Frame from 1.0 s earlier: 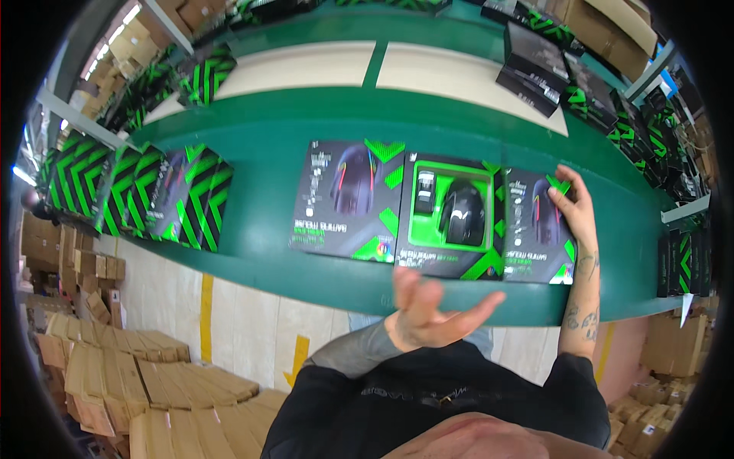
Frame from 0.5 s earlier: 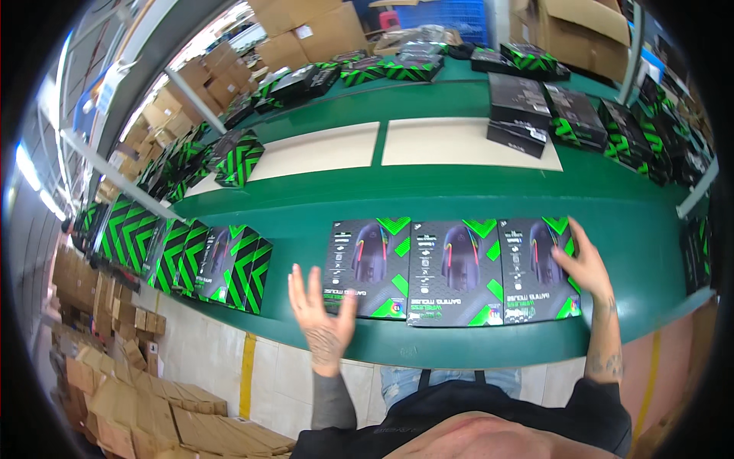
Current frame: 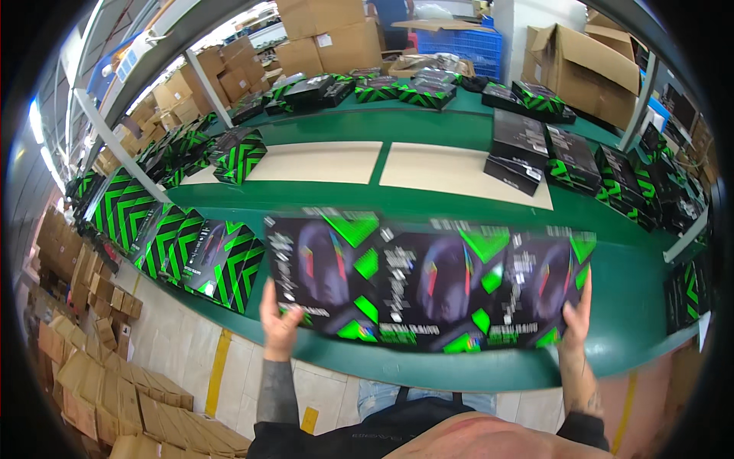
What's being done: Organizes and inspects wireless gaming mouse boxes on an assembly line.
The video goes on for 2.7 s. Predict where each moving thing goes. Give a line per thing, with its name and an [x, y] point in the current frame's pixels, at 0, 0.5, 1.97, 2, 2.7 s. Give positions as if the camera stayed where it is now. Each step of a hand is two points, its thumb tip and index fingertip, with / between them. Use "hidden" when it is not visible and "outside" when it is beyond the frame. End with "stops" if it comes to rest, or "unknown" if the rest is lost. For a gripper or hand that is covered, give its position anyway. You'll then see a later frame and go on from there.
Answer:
black and green gaming mouse box: [325, 275] [291, 163] stops
black and green gaming mouse box: [442, 287] [344, 165] stops
black and green gaming mouse box: [544, 289] [410, 158] stops
left hand: [299, 307]/[277, 270] [364, 216]/[356, 191] [401, 253]/[400, 229] [396, 253]/[395, 228] [417, 248]/[414, 223]
right hand: [568, 306]/[581, 262] [405, 365]/[392, 348] [378, 432]/[358, 420] [375, 429]/[356, 417] [419, 414]/[401, 405]

